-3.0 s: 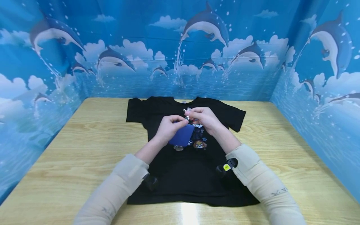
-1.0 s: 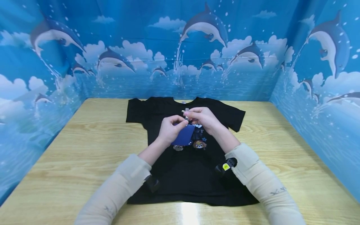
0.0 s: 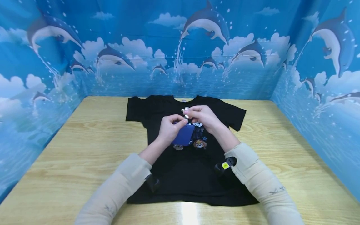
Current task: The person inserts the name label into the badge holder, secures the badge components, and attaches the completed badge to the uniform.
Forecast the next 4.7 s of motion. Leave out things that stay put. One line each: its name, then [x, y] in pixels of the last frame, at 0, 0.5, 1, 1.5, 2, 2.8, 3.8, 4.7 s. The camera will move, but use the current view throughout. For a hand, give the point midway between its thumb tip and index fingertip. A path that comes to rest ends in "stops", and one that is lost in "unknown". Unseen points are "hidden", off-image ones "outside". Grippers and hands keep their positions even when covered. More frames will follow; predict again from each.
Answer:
blue badge holder with metal clip: [183, 134] [183, 135] [183, 137] [184, 138] [180, 142] [178, 142] [184, 135] [185, 134]
left hand: [186, 121] [186, 121] [187, 119] [187, 123] [183, 127] [181, 128] [186, 116] [188, 116]
right hand: [184, 112] [187, 112] [190, 110] [190, 112] [190, 117] [189, 124] [192, 116] [191, 114]

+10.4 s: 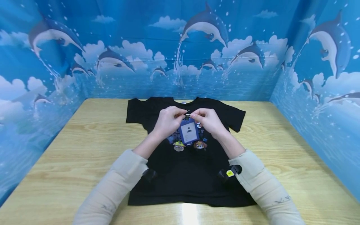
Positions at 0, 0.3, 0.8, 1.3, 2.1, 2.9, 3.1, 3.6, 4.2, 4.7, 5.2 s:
blue badge holder with metal clip: [189, 132] [188, 132] [185, 129] [182, 131] [174, 138] [163, 149] [164, 147] [165, 145] [163, 140] [160, 137] [160, 137]
left hand: [185, 114] [186, 113] [185, 111] [183, 111] [175, 116] [164, 121] [164, 120] [166, 115] [162, 113] [156, 112] [155, 112]
right hand: [191, 116] [191, 115] [191, 114] [188, 116] [180, 120] [169, 126] [169, 124] [170, 120] [169, 115] [167, 111] [162, 113]

